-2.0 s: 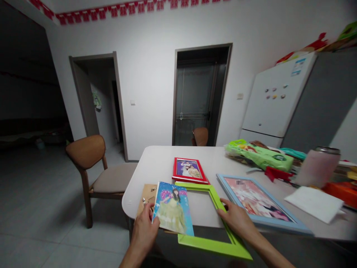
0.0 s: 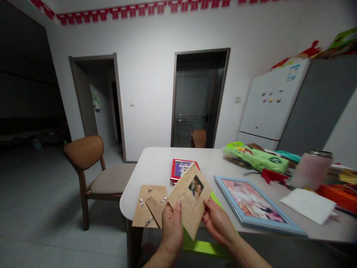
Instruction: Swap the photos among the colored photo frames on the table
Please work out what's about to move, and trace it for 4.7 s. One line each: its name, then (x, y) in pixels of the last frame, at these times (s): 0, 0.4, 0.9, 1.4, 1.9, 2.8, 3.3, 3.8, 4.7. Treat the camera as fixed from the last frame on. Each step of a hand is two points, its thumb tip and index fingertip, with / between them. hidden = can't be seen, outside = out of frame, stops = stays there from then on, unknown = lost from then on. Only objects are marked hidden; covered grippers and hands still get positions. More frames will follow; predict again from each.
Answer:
blue photo of a woman in a yellow dress: (190, 199) (210, 213) (204, 212) (204, 216) (203, 214) hidden hidden hidden hidden
brown backing board of the green frame: (151, 205) (151, 205) (151, 205) (151, 205) (153, 202) (201, 213) stops
left hand: (181, 199)/(180, 191) (196, 240)/(189, 214) (207, 261)/(200, 228) (194, 264)/(189, 224) (143, 223)/(145, 205) (199, 239)/(196, 227) (206, 256)/(198, 227) (206, 256)/(198, 226) (202, 256)/(195, 225)
right hand: (203, 197)/(195, 192) (217, 201)/(208, 191) (210, 201)/(208, 198) (203, 204)/(199, 199) (161, 221)/(157, 204) (214, 232)/(208, 222) (212, 211)/(210, 213) (216, 218)/(210, 208) (199, 218)/(190, 210)

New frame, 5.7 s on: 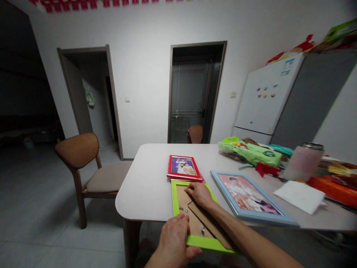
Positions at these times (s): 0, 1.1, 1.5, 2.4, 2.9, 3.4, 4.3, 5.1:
green photo frame: (197, 211) (220, 197) (248, 183) (249, 194) stops
blue photo of a woman in a yellow dress: hidden hidden (246, 182) (249, 193) stops
brown backing board of the green frame: (196, 210) (216, 192) hidden hidden hidden hidden hidden hidden
large red photo frame: (184, 166) (184, 166) (184, 166) (183, 166) (184, 181) (195, 203) (194, 212) (195, 212)
purple wedding photo: (184, 166) (184, 166) (184, 166) (183, 165) (185, 180) hidden hidden hidden
brown backing board of the large red frame: hidden hidden hidden hidden hidden (198, 202) (194, 211) (194, 211)
left hand: (198, 255)/(189, 219) (223, 223)/(219, 210) (239, 198)/(233, 184) unknown
right hand: (187, 189)/(188, 191) (212, 212)/(200, 208) (267, 183)/(261, 177) (192, 182)/(189, 172) (186, 196)/(184, 187) (215, 188)/(202, 186) (209, 207)/(202, 204) (187, 190)/(185, 189)

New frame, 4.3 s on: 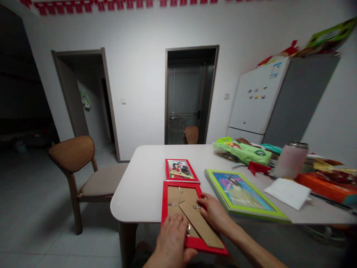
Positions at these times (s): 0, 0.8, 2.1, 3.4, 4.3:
purple wedding photo: hidden hidden hidden (187, 210) (184, 196)
brown backing board of the large red frame: (187, 211) (188, 211) (187, 210) (144, 202) (143, 202)
left hand: (196, 255)/(190, 222) (192, 255)/(184, 226) (191, 254)/(183, 218) (132, 201)/(131, 190) (201, 220)/(204, 197)
right hand: (202, 207)/(196, 204) (182, 190)/(180, 190) (190, 224)/(186, 222) (199, 205)/(197, 197) (199, 193)/(203, 179)

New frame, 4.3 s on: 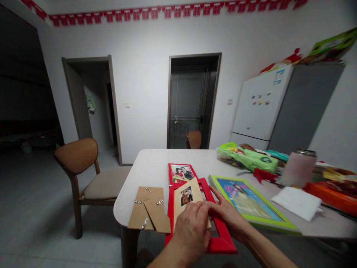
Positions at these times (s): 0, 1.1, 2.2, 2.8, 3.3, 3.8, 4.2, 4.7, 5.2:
large red photo frame: (196, 213) (200, 220) (198, 219) stops
purple wedding photo: (189, 203) (171, 213) (193, 205) (196, 213) (197, 216) (197, 216) (197, 216) hidden hidden
brown backing board of the large red frame: (148, 208) (148, 208) (148, 208) (148, 208) (148, 208) (148, 206) (182, 211) (194, 214) (195, 215)
left hand: (207, 228)/(210, 204) (154, 220)/(157, 206) (177, 207)/(171, 194) (188, 244)/(185, 219) (184, 246)/(181, 218) (140, 228)/(139, 207) (180, 242)/(176, 215) (189, 237)/(188, 224) (201, 259)/(191, 224)
right hand: (204, 200)/(208, 185) (211, 210)/(207, 201) (202, 198)/(196, 189) (203, 199)/(196, 196) (201, 204)/(202, 197) (152, 222)/(152, 207) (199, 227)/(191, 215) (207, 229)/(200, 220) (206, 212)/(206, 216)

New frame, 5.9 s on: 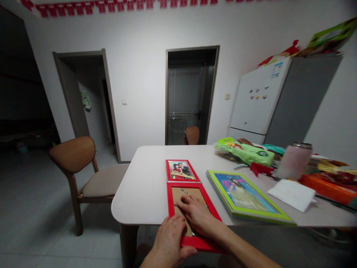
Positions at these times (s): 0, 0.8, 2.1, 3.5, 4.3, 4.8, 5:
large red photo frame: (194, 212) (193, 212) (193, 213) (239, 182) (245, 189) stops
purple wedding photo: hidden hidden hidden (239, 181) (245, 188) stops
small red photo frame with couple photo: (181, 170) (181, 170) (181, 170) (181, 170) (181, 170) (189, 184) (191, 197)
left hand: (196, 255)/(188, 226) (195, 256)/(187, 225) (194, 256)/(186, 223) (225, 189)/(216, 179) (193, 200)/(190, 190) (190, 212)/(189, 196) (197, 226)/(202, 213)
right hand: (184, 211)/(176, 207) (178, 201)/(177, 206) (189, 210)/(185, 214) (254, 182)/(246, 181) (187, 182)/(186, 176) (197, 211)/(188, 196) (217, 231)/(204, 218)

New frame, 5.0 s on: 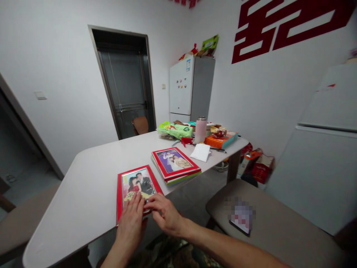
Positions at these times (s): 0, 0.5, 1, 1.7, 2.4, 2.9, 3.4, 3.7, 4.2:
small red photo frame with couple photo: (138, 189) (126, 184) (121, 197) (131, 198) (134, 198) (131, 198) stops
left hand: (142, 215)/(146, 200) (127, 209)/(125, 187) (102, 222)/(91, 211) (117, 235)/(107, 220) (122, 237)/(120, 213) stops
right hand: (154, 211)/(143, 207) (141, 193)/(136, 180) (133, 226)/(119, 212) (139, 226)/(128, 214) (138, 188)/(136, 189) (129, 214)/(126, 216) (114, 199)/(115, 203) (119, 186)/(122, 187) (123, 185)/(122, 182)

